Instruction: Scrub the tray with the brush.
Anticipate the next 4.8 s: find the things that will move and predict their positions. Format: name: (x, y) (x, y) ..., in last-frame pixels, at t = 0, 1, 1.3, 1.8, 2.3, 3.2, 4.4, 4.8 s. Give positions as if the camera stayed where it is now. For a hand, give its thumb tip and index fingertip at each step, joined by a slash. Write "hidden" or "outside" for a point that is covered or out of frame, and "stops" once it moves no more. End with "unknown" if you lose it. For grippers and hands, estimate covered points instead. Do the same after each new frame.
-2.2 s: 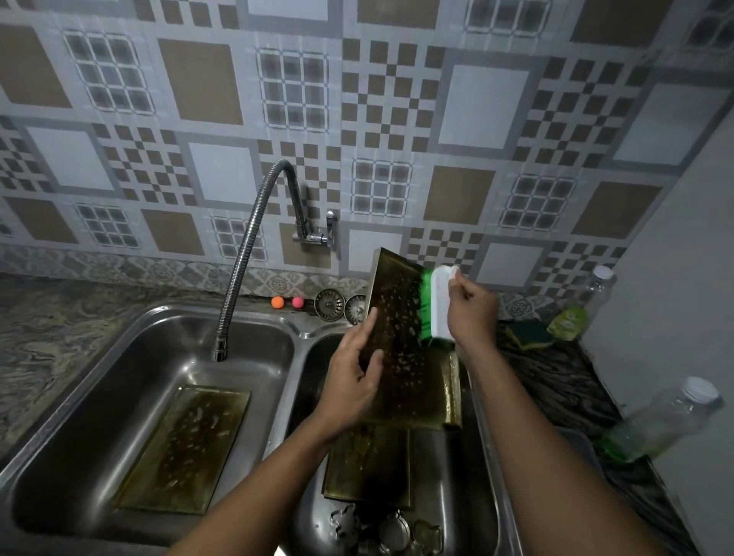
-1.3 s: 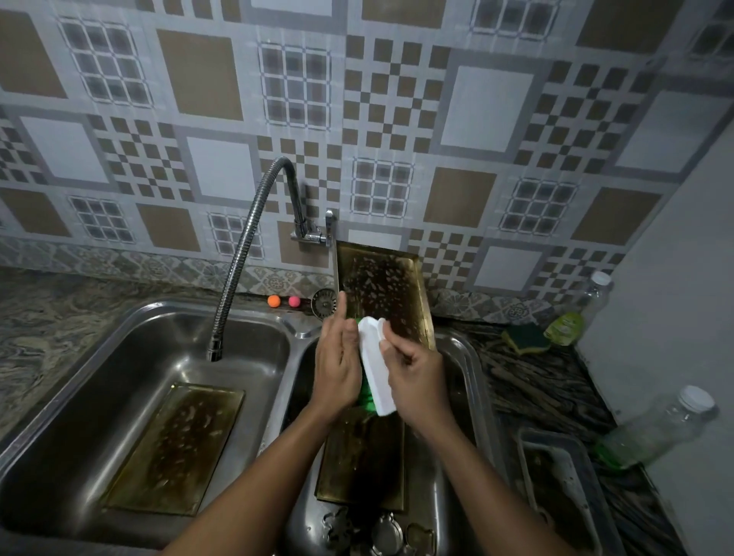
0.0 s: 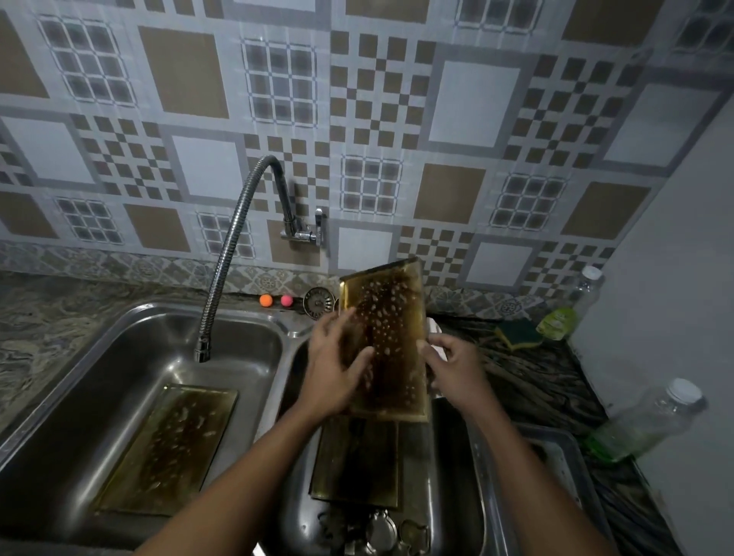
white scrub brush with green bristles: (436, 342) (412, 337) (427, 338) (401, 344) (367, 350) (400, 388) (402, 367) (419, 387)
stained rectangular metal tray: (387, 340) (387, 373) (391, 373) (376, 364) (358, 347) (354, 338) (373, 357) (368, 376)
left hand: (373, 347)/(354, 305) (361, 348)/(345, 304) (367, 352)/(350, 303) (348, 331)/(336, 299) (328, 321)/(323, 294) (327, 316)/(305, 286) (361, 328)/(368, 307) (341, 379)/(343, 360)
right hand: (421, 341)/(417, 336) (421, 312)/(428, 292) (439, 318)/(444, 300) (415, 324)/(419, 301) (383, 330)/(383, 304) (414, 374)/(416, 346) (362, 426)/(381, 369) (392, 408)/(397, 385)

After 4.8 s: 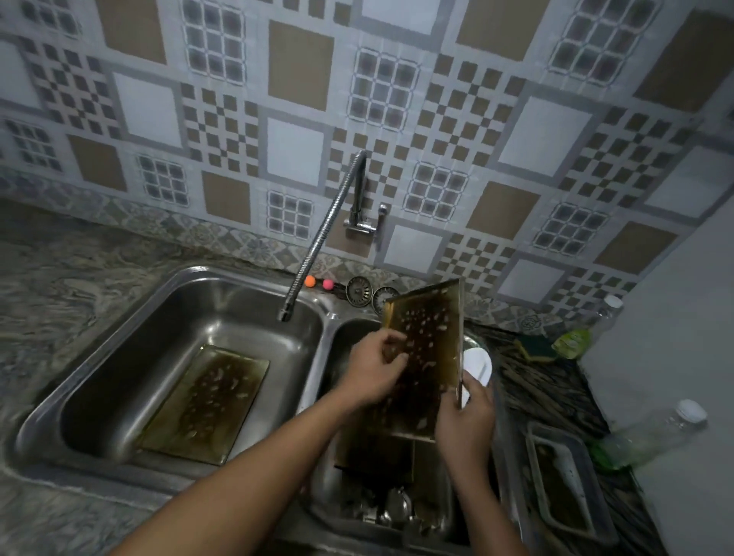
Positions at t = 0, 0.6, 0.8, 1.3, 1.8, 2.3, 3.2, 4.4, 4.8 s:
white scrub brush with green bristles: (475, 371) (273, 366) (257, 380) (260, 406) (260, 372) (448, 384) (552, 465) (556, 400) (481, 330)
stained rectangular metal tray: (424, 358) (224, 372) (208, 384) (207, 398) stops
stained rectangular metal tray: (376, 452) (376, 452) (376, 452) (376, 452) (376, 452) (376, 452) (380, 421) (412, 354) (436, 328)
left hand: (406, 355)/(409, 339) (184, 370)/(195, 347) (169, 387)/(181, 370) (158, 399)/(172, 388) (202, 378)/(205, 358) (353, 392)/(351, 376) (346, 446)/(345, 442) (386, 409)/(401, 364) (398, 357)/(413, 320)
right hand: (450, 386)/(453, 367) (252, 377)/(257, 372) (240, 391)/(241, 390) (241, 424)/(244, 414) (264, 374)/(263, 362) (454, 382)/(465, 366) (556, 451)/(553, 441) (563, 396)/(562, 383) (492, 328)/(500, 310)

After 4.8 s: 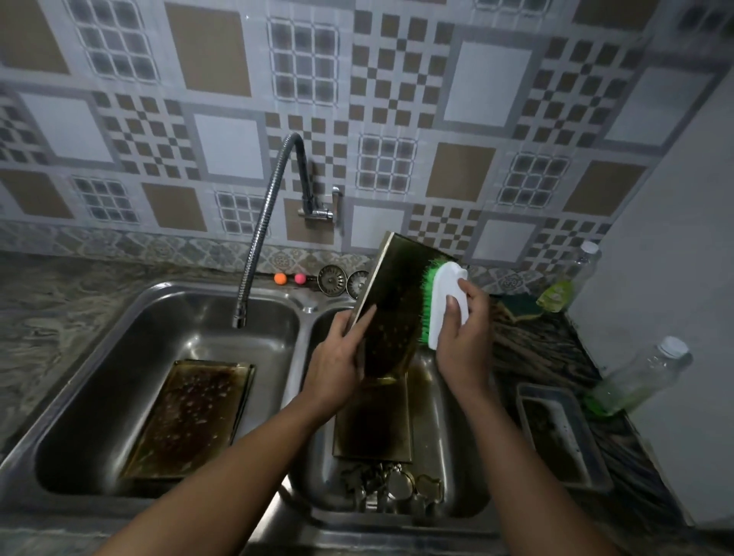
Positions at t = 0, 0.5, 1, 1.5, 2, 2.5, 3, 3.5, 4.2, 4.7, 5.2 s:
white scrub brush with green bristles: (443, 303) (399, 258) (410, 257) (407, 264) (397, 294) (396, 324) (414, 289) (381, 276) (456, 309) (441, 306) (393, 309)
stained rectangular metal tray: (400, 307) (388, 301) (391, 304) (390, 308) (378, 291) (363, 291) (380, 299) (372, 311) (368, 297) (392, 302) (372, 318)
left hand: (364, 344)/(373, 304) (361, 323)/(351, 272) (371, 325)/(353, 272) (376, 322)/(353, 272) (350, 290)/(341, 263) (341, 285)/(324, 263) (343, 311)/(339, 267) (332, 316)/(327, 271) (338, 312)/(326, 266) (379, 307)/(364, 274) (354, 310)/(339, 267)
right hand: (453, 298)/(460, 279) (409, 247)/(417, 229) (420, 244)/(428, 225) (419, 249)/(425, 230) (408, 281)/(412, 261) (409, 313)/(410, 287) (429, 273)/(433, 259) (393, 260)/(395, 239) (449, 314)/(437, 305) (419, 317)/(417, 320) (389, 328)/(381, 314)

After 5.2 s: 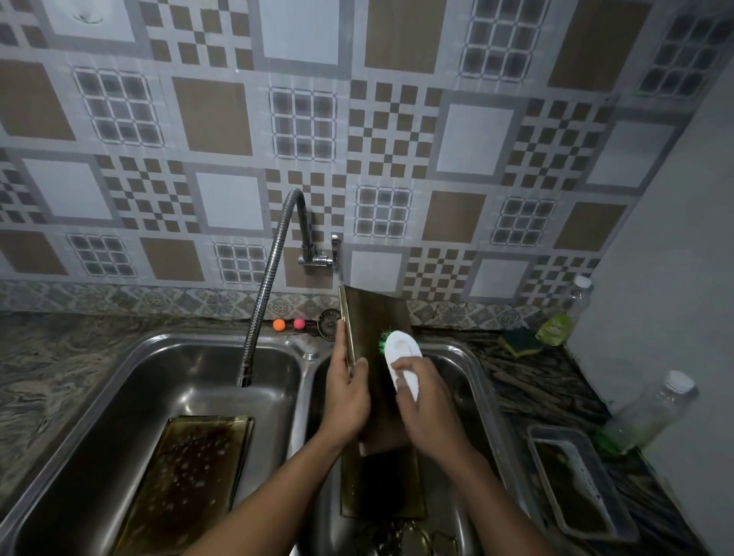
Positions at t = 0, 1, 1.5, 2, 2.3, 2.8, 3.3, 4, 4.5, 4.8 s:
white scrub brush with green bristles: (401, 359) (447, 349) (392, 363) (383, 392) (407, 367) (438, 350) (373, 353) (436, 387) (422, 393) (293, 406)
stained rectangular metal tray: (378, 367) (400, 380) (371, 356) (363, 330) (375, 346) (383, 354) (387, 362) (403, 369) (360, 389) (245, 419)
left hand: (361, 360)/(344, 318) (376, 360)/(368, 316) (341, 336)/(333, 303) (325, 317)/(310, 289) (343, 326)/(330, 299) (337, 333)/(328, 303) (350, 335)/(351, 308) (416, 363)/(420, 352) (297, 423)/(308, 405) (187, 445)/(194, 422)
right hand: (398, 379)/(390, 364) (462, 330)/(467, 313) (406, 344)/(409, 319) (401, 376)/(403, 346) (422, 352)/(428, 327) (450, 335)/(455, 312) (388, 334)/(391, 306) (401, 423)/(413, 374) (401, 411)/(403, 385) (276, 431)/(277, 412)

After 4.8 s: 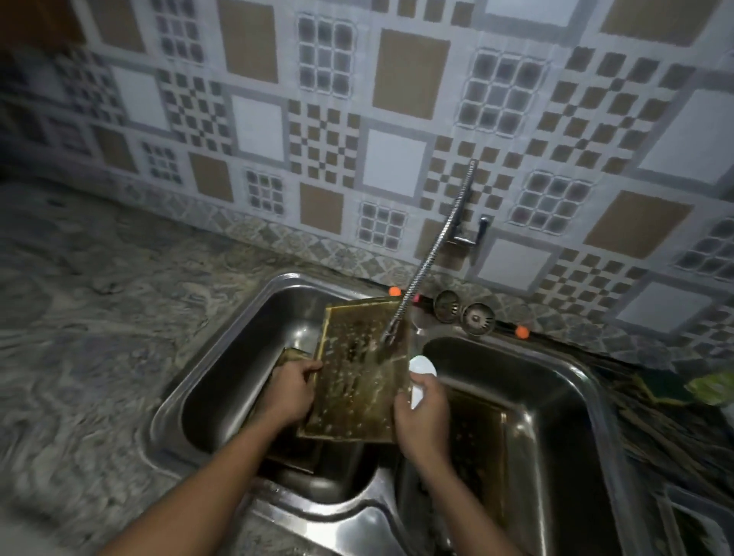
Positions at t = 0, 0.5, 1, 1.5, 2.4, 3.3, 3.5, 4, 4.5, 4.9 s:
white scrub brush with green bristles: (421, 376) (355, 408) (336, 427) (423, 373) (710, 546) (709, 545) (707, 546) (706, 541) outside (612, 382)
stained rectangular metal tray: (360, 371) (304, 403) (301, 409) (288, 405) stops
stained rectangular metal tray: (474, 456) (474, 456) (474, 456) (474, 456) (459, 446) (488, 444) (507, 426) (544, 391) (540, 379) (553, 398)
left hand: (317, 378)/(324, 360) (261, 395)/(265, 395) (267, 401)/(270, 394) (362, 380)/(359, 365) (448, 462)/(432, 463) (470, 449)/(474, 431) (495, 448)/(504, 421) (508, 436)/(537, 405) (497, 423)/(533, 373) (528, 406)/(523, 348)
right hand: (401, 393)/(404, 377) (335, 417)/(331, 413) (312, 421)/(324, 415) (426, 372)/(437, 353) (719, 531)/(718, 517) (716, 530)/(715, 519) (717, 530)/(714, 518) (717, 529)/(713, 517) outside (636, 369)/(639, 353)

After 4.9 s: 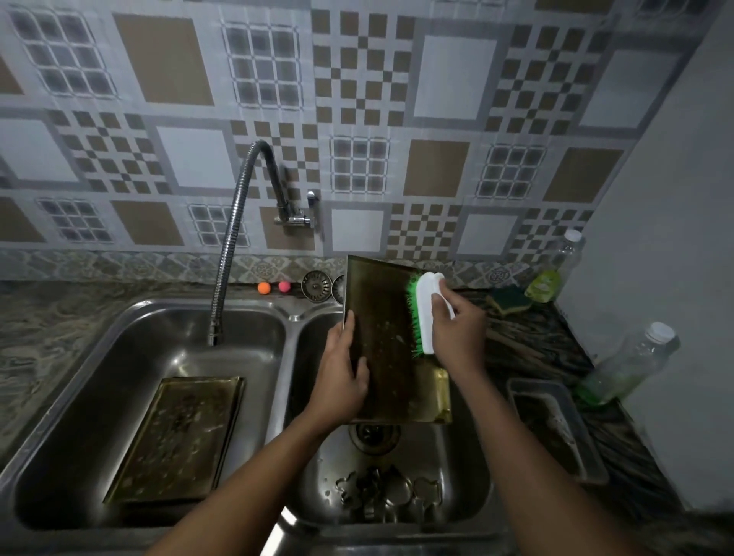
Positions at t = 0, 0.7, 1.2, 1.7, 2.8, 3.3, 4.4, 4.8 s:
white scrub brush with green bristles: (427, 312) (407, 310) (379, 324) (335, 340) (395, 340) (370, 286) (425, 330) (430, 380)
stained rectangular metal tray: (393, 342) (383, 343) (363, 333) (341, 301) (352, 309) (383, 344) (360, 336) (362, 335)
left hand: (366, 357)/(350, 306) (359, 347)/(337, 303) (358, 342)/(319, 295) (306, 302)/(296, 276) (328, 300)/(307, 275) (363, 329)/(340, 286) (324, 337)/(321, 305) (339, 342)/(321, 304)
right hand: (438, 295)/(443, 280) (420, 287)/(424, 276) (389, 297)/(391, 284) (349, 313)/(348, 296) (407, 323)/(413, 304) (385, 259)/(388, 247) (439, 318)/(434, 297) (408, 337)/(398, 340)

